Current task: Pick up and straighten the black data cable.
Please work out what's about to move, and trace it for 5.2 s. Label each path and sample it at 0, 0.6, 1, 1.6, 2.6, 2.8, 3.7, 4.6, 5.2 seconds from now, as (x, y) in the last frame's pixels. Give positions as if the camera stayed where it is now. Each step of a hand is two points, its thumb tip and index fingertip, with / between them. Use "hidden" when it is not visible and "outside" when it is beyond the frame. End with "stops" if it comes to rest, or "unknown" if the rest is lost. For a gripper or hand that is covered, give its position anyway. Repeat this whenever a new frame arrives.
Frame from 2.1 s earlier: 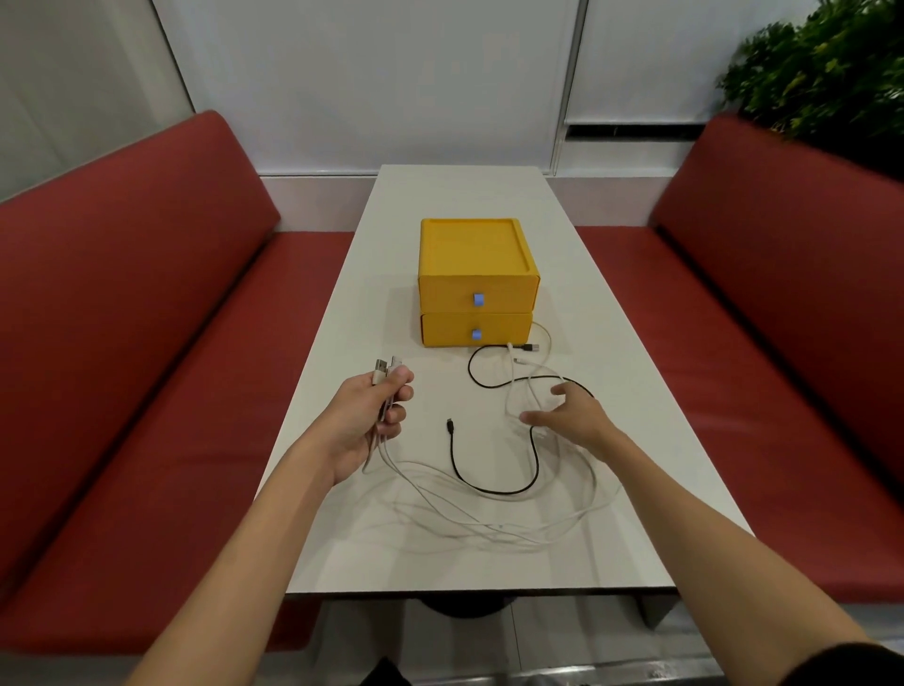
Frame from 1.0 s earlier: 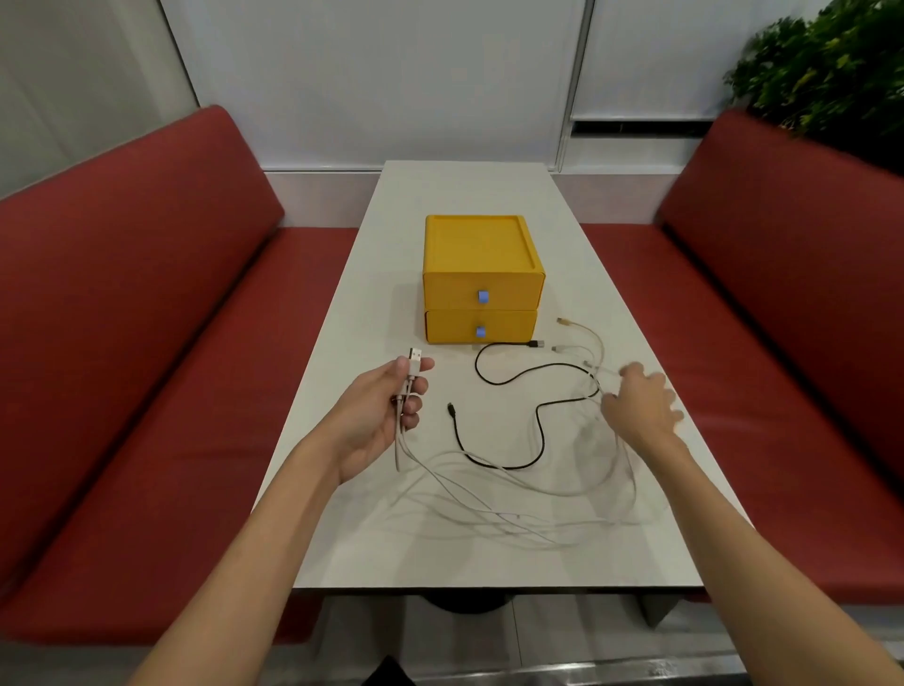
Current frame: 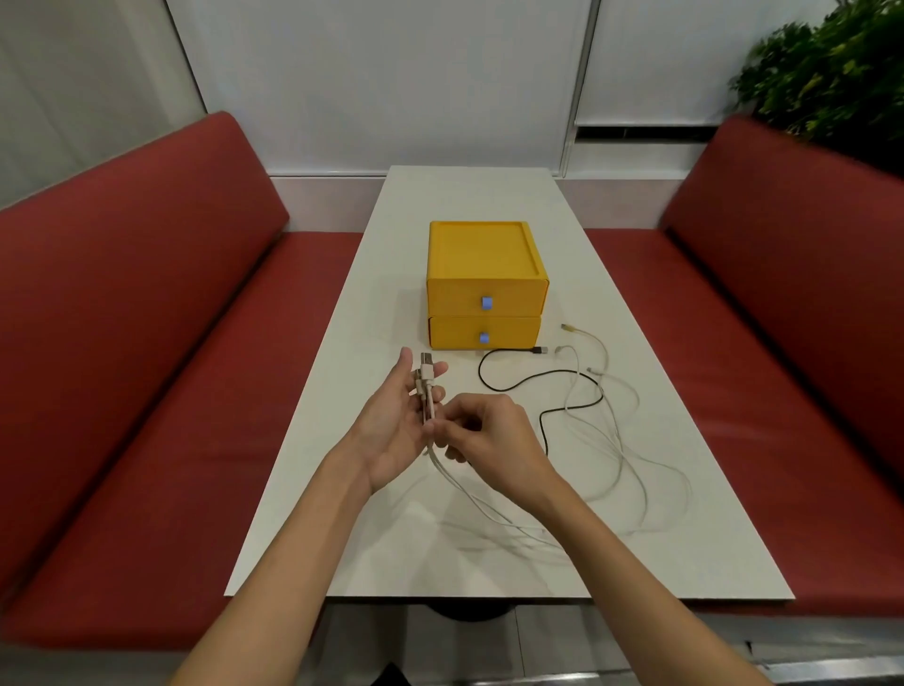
black data cable: (562, 409) (562, 409) (562, 409) (549, 415) (533, 427) (471, 447) (518, 380) (571, 404) (542, 391)
bundle of white data cables: (537, 532) (539, 525) (504, 527) (518, 529) (527, 531) (526, 526) (524, 528) (518, 531) (527, 524)
left hand: (411, 348)/(454, 368) (434, 361)/(451, 376) (398, 368)/(409, 381) (409, 371)/(418, 381) (409, 370)/(422, 385) (407, 365)/(420, 376) (412, 368)/(430, 377) (393, 370)/(410, 377) (391, 407)/(408, 416)
right hand: (430, 423)/(432, 433) (427, 421)/(443, 433) (481, 407)/(494, 368) (473, 416)/(498, 427) (473, 376)/(456, 365) (467, 394)/(446, 372) (525, 391)/(507, 389) (594, 350)/(594, 345) (657, 224)/(640, 242)

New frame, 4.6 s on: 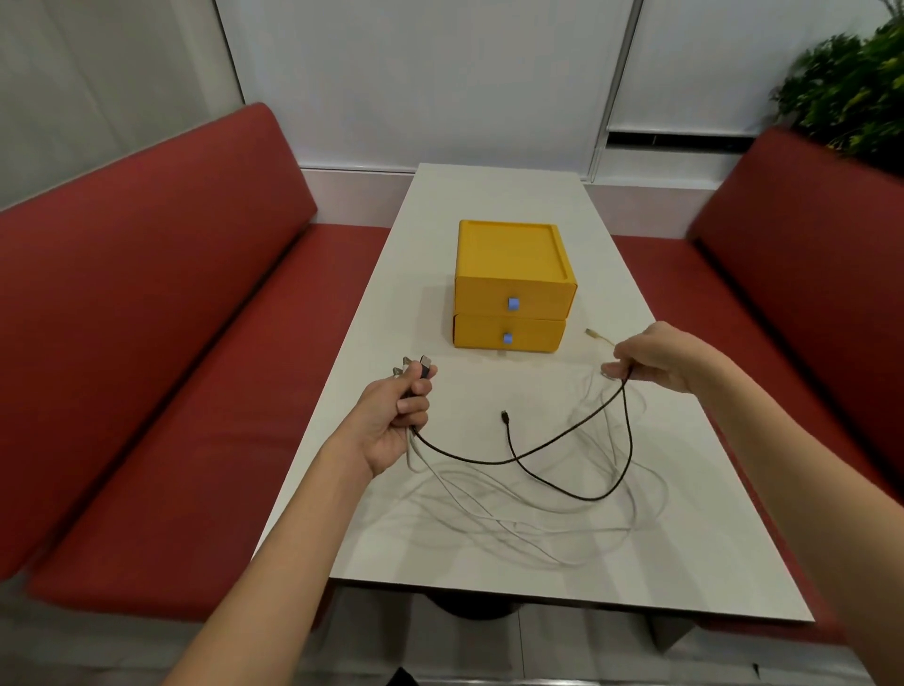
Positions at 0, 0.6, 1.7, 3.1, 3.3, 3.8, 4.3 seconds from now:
black data cable: (600, 407) (580, 393) (655, 478) hidden hidden (645, 351) hidden
bundle of white data cables: (537, 530) (545, 524) (557, 536) (563, 508) (561, 506) (558, 500) (563, 496)
left hand: (421, 363)/(437, 372) (416, 399)/(433, 410) (430, 380)/(450, 384) (465, 344)/(473, 346) (473, 351)/(483, 348) (478, 358)/(490, 340) (482, 357)/(487, 340)
right hand: (620, 356)/(620, 352) (696, 233)/(676, 250) (641, 422)/(656, 427) (467, 385)/(449, 419) (472, 375)/(454, 411) (472, 368)/(459, 408) (466, 378)/(459, 418)

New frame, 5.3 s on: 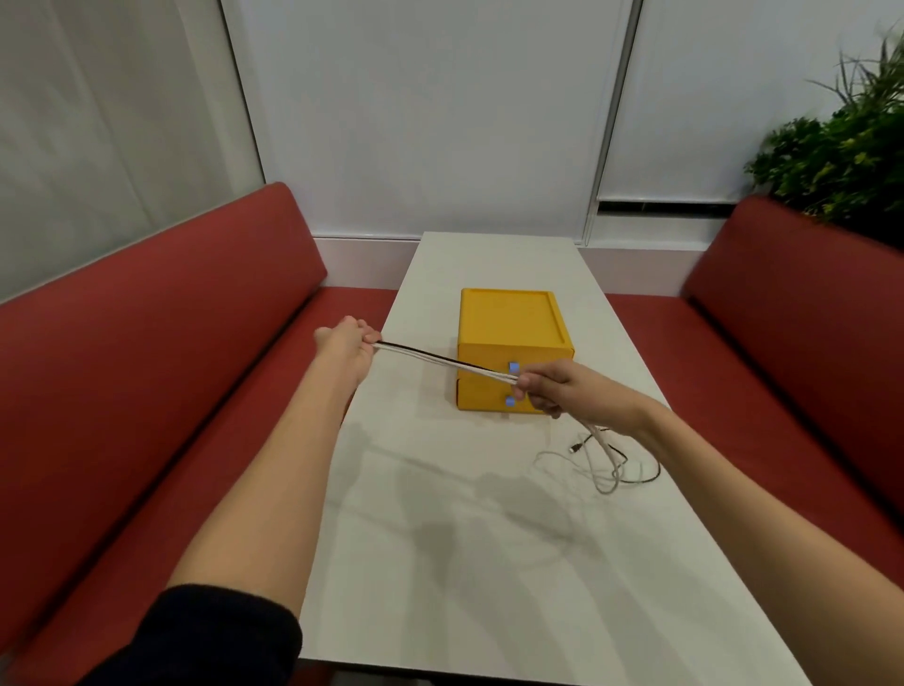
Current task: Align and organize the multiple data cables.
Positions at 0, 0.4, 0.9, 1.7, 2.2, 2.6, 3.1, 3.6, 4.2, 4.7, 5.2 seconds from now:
black data cable: (487, 371) (467, 351) (528, 377) (600, 359) (588, 355) (557, 274) (490, 247) (469, 253) (461, 243) (482, 261) (489, 280)
bundle of white data cables: (480, 372) (460, 349) (556, 401) (615, 352) (604, 348) (506, 246) (486, 244) (469, 250) (462, 240) (482, 260) (489, 278)
left hand: (355, 347)/(349, 323) (279, 300)/(283, 281) (404, 281)/(406, 263) (381, 299)/(384, 307) (464, 283)/(487, 295) (427, 254)/(445, 259) (355, 210)/(372, 219) (325, 185)/(347, 187) (304, 163)/(329, 148) (307, 158)/(334, 154) (325, 168)/(345, 170)
right hand: (517, 375)/(517, 403) (585, 384)/(581, 400) (451, 297)/(447, 331) (497, 273)/(504, 303) (488, 267)/(493, 301) (536, 260)/(527, 257) (616, 318)/(599, 310) (606, 371)/(586, 367) (617, 378)/(604, 398) (646, 431)/(650, 408) (654, 458)/(660, 446)

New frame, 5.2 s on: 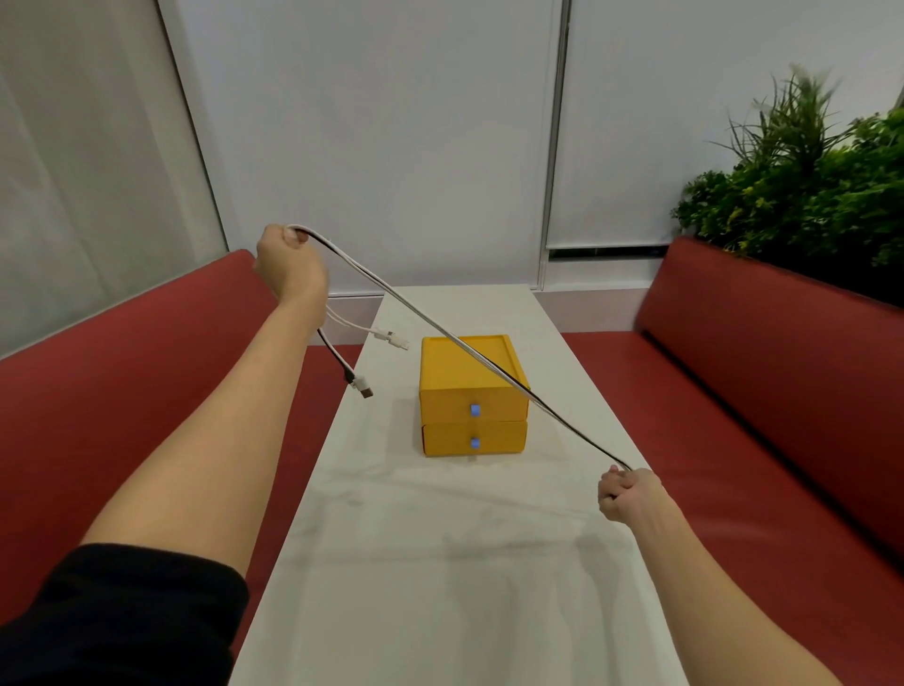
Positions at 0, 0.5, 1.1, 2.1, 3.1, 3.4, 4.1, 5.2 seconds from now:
black data cable: (438, 328) (446, 339) (521, 348) (520, 394) (566, 350) (544, 354) (534, 371) (475, 248)
bundle of white data cables: (438, 327) (468, 310) (541, 348) (541, 383) (556, 350) (546, 360) (501, 273) (475, 249)
left hand: (278, 238)/(298, 239) (377, 228)/(395, 243) (444, 269)/(455, 285) (449, 284)/(437, 296) (406, 331)/(411, 336) (439, 271)/(445, 277) (417, 228)/(432, 267) (473, 232)/(499, 274)
right hand: (612, 484)/(614, 472) (575, 470)/(594, 447) (477, 243)/(473, 269) (503, 303)/(479, 292) (530, 256)/(511, 255) (482, 272)/(464, 268) (529, 299)/(513, 301) (503, 252)/(495, 259)

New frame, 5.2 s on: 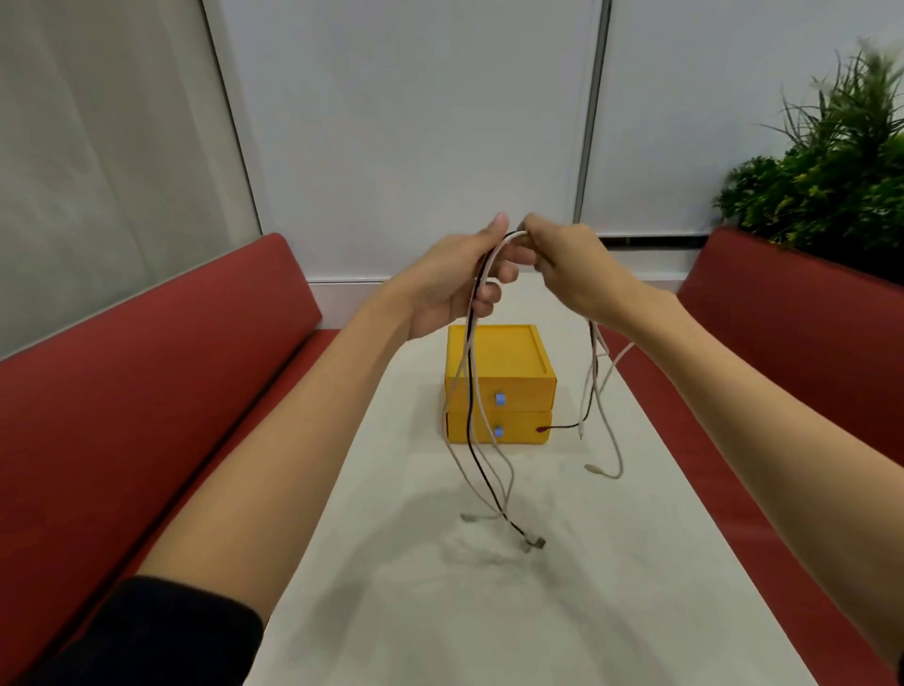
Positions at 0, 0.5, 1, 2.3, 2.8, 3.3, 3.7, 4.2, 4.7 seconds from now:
black data cable: (508, 236) (517, 225) (480, 224) (533, 231) (548, 249) (570, 211) (534, 283) (531, 451) (553, 457)
bundle of white data cables: (508, 238) (521, 222) (485, 219) (540, 231) (548, 249) (562, 217) (526, 284) (552, 411) (527, 451)
left hand: (507, 219)/(533, 264) (494, 190)/(508, 223) (450, 178)/(468, 204) (521, 195)/(523, 229) (512, 220)/(511, 254) (419, 285)/(414, 315) (388, 275)/(386, 297) (467, 309)/(458, 334) (464, 340)/(455, 368)
right hand: (536, 241)/(528, 248) (546, 278)/(537, 303) (549, 359)/(541, 379) (545, 200)/(543, 164) (512, 233)/(487, 221) (672, 167)/(655, 155) (623, 310)/(620, 303) (466, 361)/(464, 308) (502, 336)/(502, 355)

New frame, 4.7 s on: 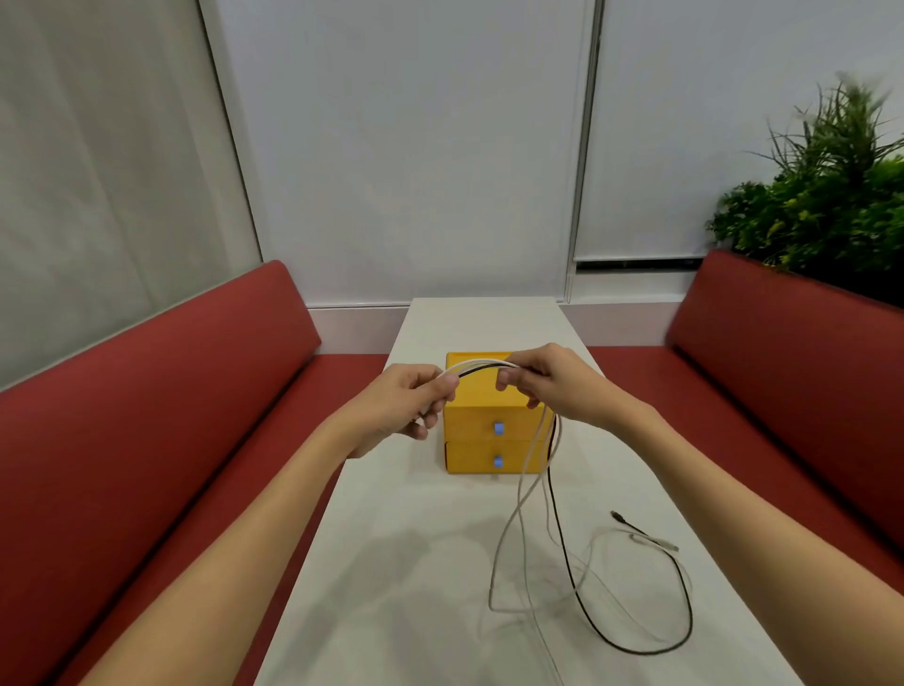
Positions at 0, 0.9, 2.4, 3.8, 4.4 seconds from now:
black data cable: (552, 495) (538, 559) (586, 399) (564, 404) (563, 263)
bundle of white data cables: (525, 488) (510, 529) (587, 413) (532, 317) (563, 261)
left hand: (460, 375)/(451, 403) (409, 340)/(458, 355) (388, 347)/(405, 342) (471, 292)/(482, 319) (460, 361)/(477, 382)
right hand: (499, 369)/(498, 389) (462, 376)/(452, 398) (570, 337)/(548, 323) (539, 326)/(532, 342) (593, 271)/(582, 293)

